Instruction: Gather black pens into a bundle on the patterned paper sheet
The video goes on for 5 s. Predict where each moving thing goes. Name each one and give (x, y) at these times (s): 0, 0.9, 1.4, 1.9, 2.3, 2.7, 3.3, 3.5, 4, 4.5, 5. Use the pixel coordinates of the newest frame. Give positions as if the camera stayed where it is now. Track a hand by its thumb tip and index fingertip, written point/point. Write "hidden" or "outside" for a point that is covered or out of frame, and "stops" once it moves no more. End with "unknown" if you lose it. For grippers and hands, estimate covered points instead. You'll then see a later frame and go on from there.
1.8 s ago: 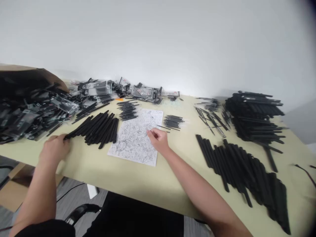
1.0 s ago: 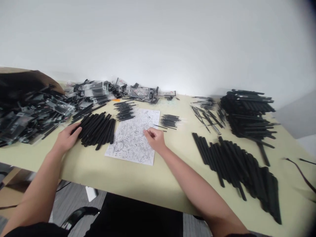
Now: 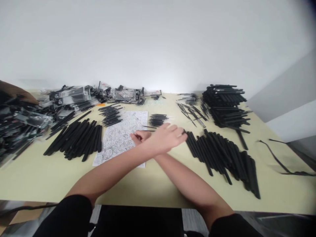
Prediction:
bundle of black pens: (194, 145) (192, 148) (191, 148) (159, 119) (130, 129) (131, 138) (126, 141) stops
left hand: (174, 136)/(181, 135) (185, 144)/(197, 143) (185, 143)/(191, 143) (148, 123)/(153, 119) (123, 136)/(126, 133) (128, 142)/(128, 137) (105, 139)/(86, 124) (103, 142)/(83, 126) (98, 146)/(83, 127) (116, 133)/(120, 133) (113, 135)/(117, 135)
right hand: (132, 133)/(138, 140) (132, 133)/(138, 140) (130, 136)/(137, 142) (134, 132)/(137, 139) (142, 125)/(144, 133) (144, 123)/(145, 132) (126, 154)/(128, 138) (128, 150)/(128, 138) (129, 146)/(129, 139) (130, 146)/(129, 141) (130, 146)/(129, 141)

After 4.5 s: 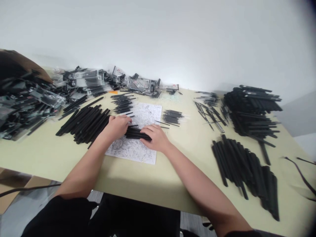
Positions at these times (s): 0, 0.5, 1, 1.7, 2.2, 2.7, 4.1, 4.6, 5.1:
left hand: (127, 123)/(131, 124) (124, 125)/(127, 126) (124, 118)/(126, 118) (119, 115)/(122, 115) (122, 117)/(124, 119) (133, 128)/(134, 128) (140, 126)/(141, 127) (139, 125)/(142, 125) (141, 127)/(142, 123)
right hand: (141, 139)/(140, 134) (141, 139)/(140, 134) (141, 139)/(140, 134) (141, 139)/(141, 134) (141, 139)/(141, 134) (146, 131)/(146, 131) (146, 129)/(146, 127) stops

